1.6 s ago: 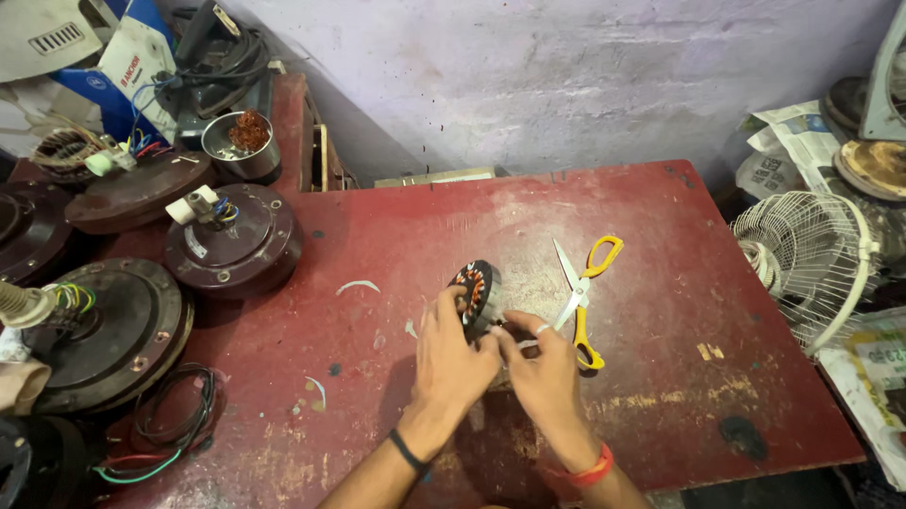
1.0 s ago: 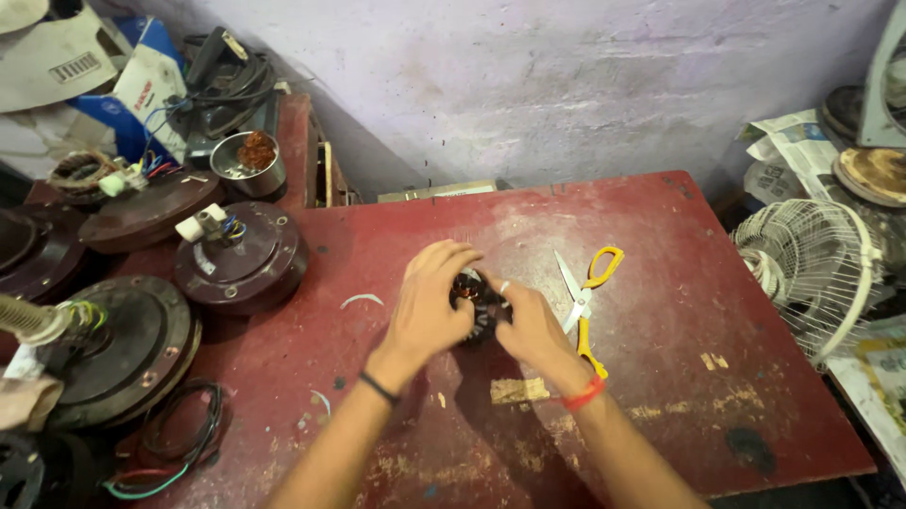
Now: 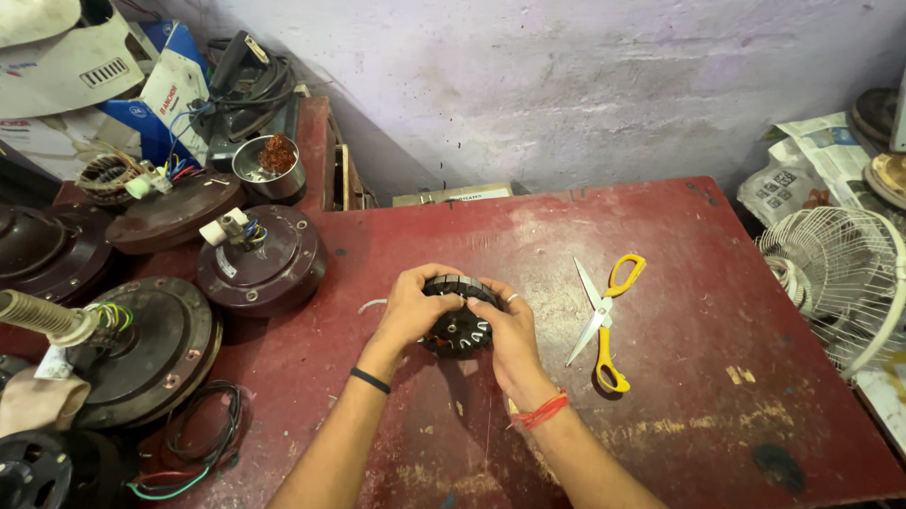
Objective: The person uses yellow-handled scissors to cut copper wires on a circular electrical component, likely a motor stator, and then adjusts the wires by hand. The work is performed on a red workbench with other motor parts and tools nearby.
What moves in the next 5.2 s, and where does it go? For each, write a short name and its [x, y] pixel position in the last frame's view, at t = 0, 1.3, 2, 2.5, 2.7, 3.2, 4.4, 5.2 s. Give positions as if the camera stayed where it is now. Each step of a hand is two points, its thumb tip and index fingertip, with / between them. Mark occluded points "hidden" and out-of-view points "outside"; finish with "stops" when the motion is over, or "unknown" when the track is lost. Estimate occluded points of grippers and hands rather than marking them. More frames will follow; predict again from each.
round black motor stator with copper windings: [459, 317] [453, 315] [478, 332] [480, 334] [478, 333] stops
left hand: [457, 300]/[459, 281] [457, 304]/[459, 284] [490, 318]/[480, 297] [493, 317]/[479, 298] [489, 315]/[474, 296] [483, 314]/[471, 297] [470, 318]/[471, 300] [475, 316]/[471, 299]
right hand: [472, 303]/[477, 284] [470, 304]/[474, 283] [526, 321]/[513, 328] [527, 328]/[524, 335] [522, 295]/[520, 301] [503, 285]/[498, 270] [485, 388]/[484, 392] [490, 425]/[492, 393]

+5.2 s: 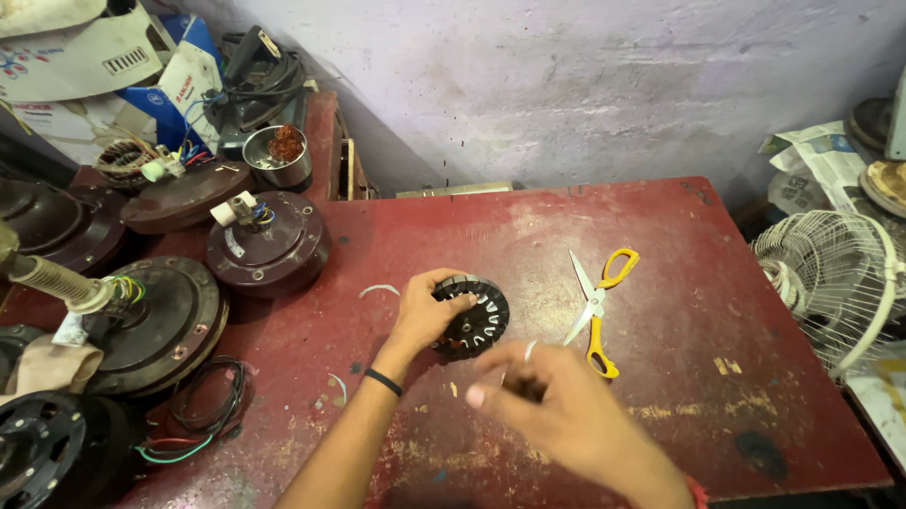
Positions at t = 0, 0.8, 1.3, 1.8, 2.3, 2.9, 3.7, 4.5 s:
left hand: [471, 299]/[468, 284] [476, 306]/[472, 283] [469, 301]/[471, 281] [470, 300]/[479, 271] [466, 280]/[482, 272] [467, 270]/[482, 277] [471, 263]/[471, 294] [472, 298]/[476, 281]
right hand: [478, 392]/[482, 366] [475, 351]/[484, 350] [490, 272]/[491, 275] [499, 267]/[498, 274] [498, 294]/[498, 275] [478, 301]/[485, 290] [483, 313]/[486, 306] [482, 376]/[485, 379]

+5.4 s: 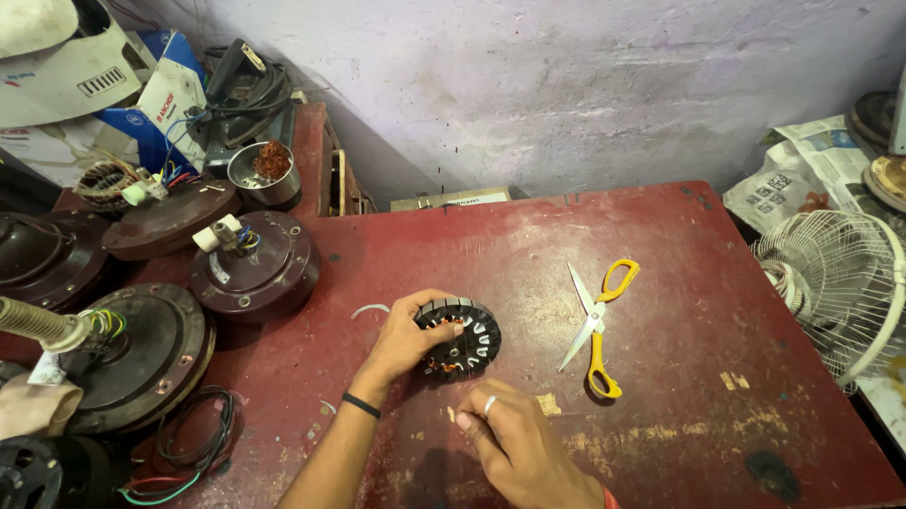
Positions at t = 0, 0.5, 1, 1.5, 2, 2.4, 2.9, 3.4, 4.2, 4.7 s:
round black motor stator with copper windings: [457, 338] [461, 338] [462, 339] [469, 338] [467, 342] [467, 337] [471, 337] [469, 336] [478, 341] [486, 340]
left hand: [459, 329]/[459, 307] [465, 328]/[461, 311] [470, 330]/[467, 310] [472, 321]/[466, 305] [468, 322]/[462, 312] [469, 314]/[464, 309] [478, 317]/[467, 310] [480, 327]/[467, 312] [492, 335]/[475, 322] [494, 337]/[474, 303]
right hand: [463, 418]/[469, 418] [453, 435]/[463, 433] [448, 439]/[454, 436] outside [509, 355]/[521, 342] [458, 347]/[472, 348] [479, 353]/[475, 351] [476, 332]/[477, 330] [480, 308]/[481, 299] [490, 297]/[502, 294]

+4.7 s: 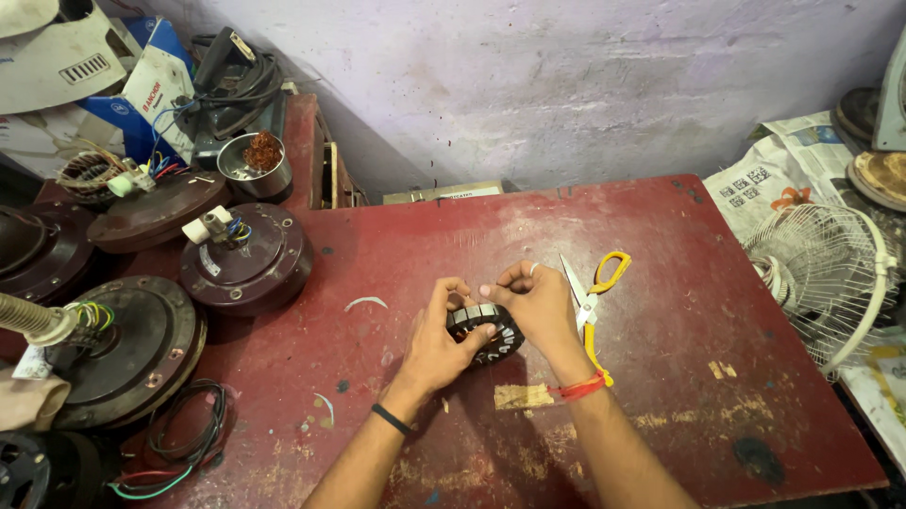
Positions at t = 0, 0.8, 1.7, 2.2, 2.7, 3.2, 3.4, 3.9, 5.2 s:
round black motor stator with copper windings: [483, 332] [468, 329] [468, 329] [470, 327] [463, 310] [455, 272] [453, 264] [446, 268] [454, 282]
yellow-handled scissors: [586, 308] [586, 308] [586, 308] [586, 308] [586, 308] [571, 283] [564, 281] [553, 276] [502, 172]
left hand: [491, 330]/[471, 295] [447, 299]/[469, 301] [454, 283]/[469, 301] [470, 310]/[469, 290] [465, 292]/[457, 279] [449, 259]/[449, 252] [446, 254]/[447, 248] [438, 255]/[440, 245] [439, 266]/[448, 264]
right hand: [487, 290]/[499, 287] [485, 322]/[482, 332] [489, 339]/[486, 336] [490, 376]/[484, 372] [536, 326]/[546, 322] [557, 312]/[581, 298] [557, 310]/[579, 294] [560, 311]/[574, 294] [496, 207]/[489, 194]

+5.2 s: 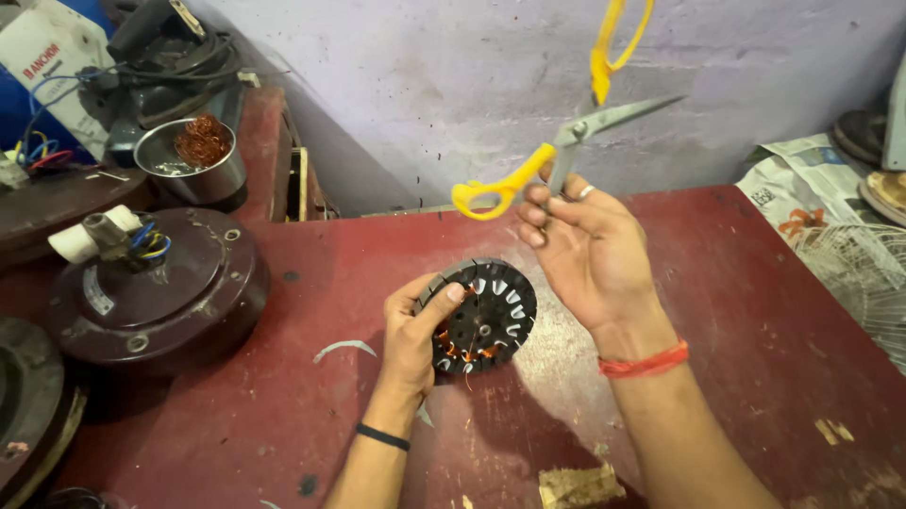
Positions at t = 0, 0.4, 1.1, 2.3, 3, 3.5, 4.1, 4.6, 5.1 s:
yellow-handled scissors: [578, 131] [586, 200] [578, 228] [585, 250] [567, 268] [567, 278] [656, 186] [566, 245] [515, 255]
left hand: [454, 291]/[466, 288] [461, 289]/[470, 286] [481, 287]/[474, 272] [480, 282]/[475, 265] [477, 285]/[474, 292] [477, 284]/[478, 284] [477, 283]/[477, 289] [481, 286]/[482, 265] [471, 281]/[479, 267]
right hand: [558, 195]/[546, 174] [515, 243]/[512, 228] [534, 279]/[527, 260] [525, 286]/[528, 269] [505, 292]/[514, 283] [507, 296]/[512, 284] [615, 209]/[600, 201] [600, 281]/[583, 257] [523, 301]/[516, 257]

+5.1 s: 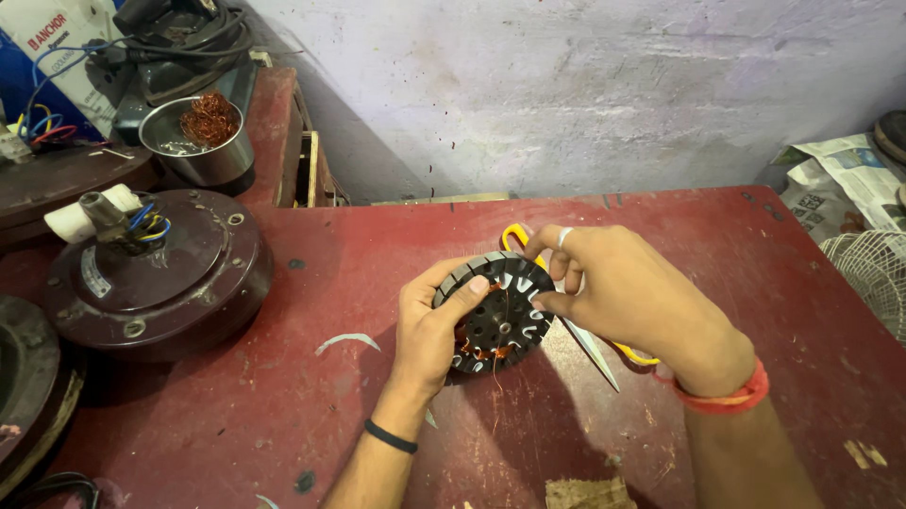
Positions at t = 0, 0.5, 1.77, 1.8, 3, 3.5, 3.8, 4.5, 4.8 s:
left hand: [481, 280]/[490, 265] [493, 281]/[492, 266] [470, 312]/[499, 289] [470, 312]/[497, 290] [489, 273]/[476, 255] [500, 290]/[490, 275] [497, 290]/[495, 278] [486, 287]/[488, 261] [490, 280]/[489, 260]
right hand: [537, 304]/[531, 256] [499, 331]/[495, 322] [525, 342]/[523, 342] [527, 334]/[518, 330] [524, 271]/[521, 255] [529, 270]/[527, 255] [524, 271]/[522, 255] [462, 391]/[473, 394] [452, 436]/[463, 435]

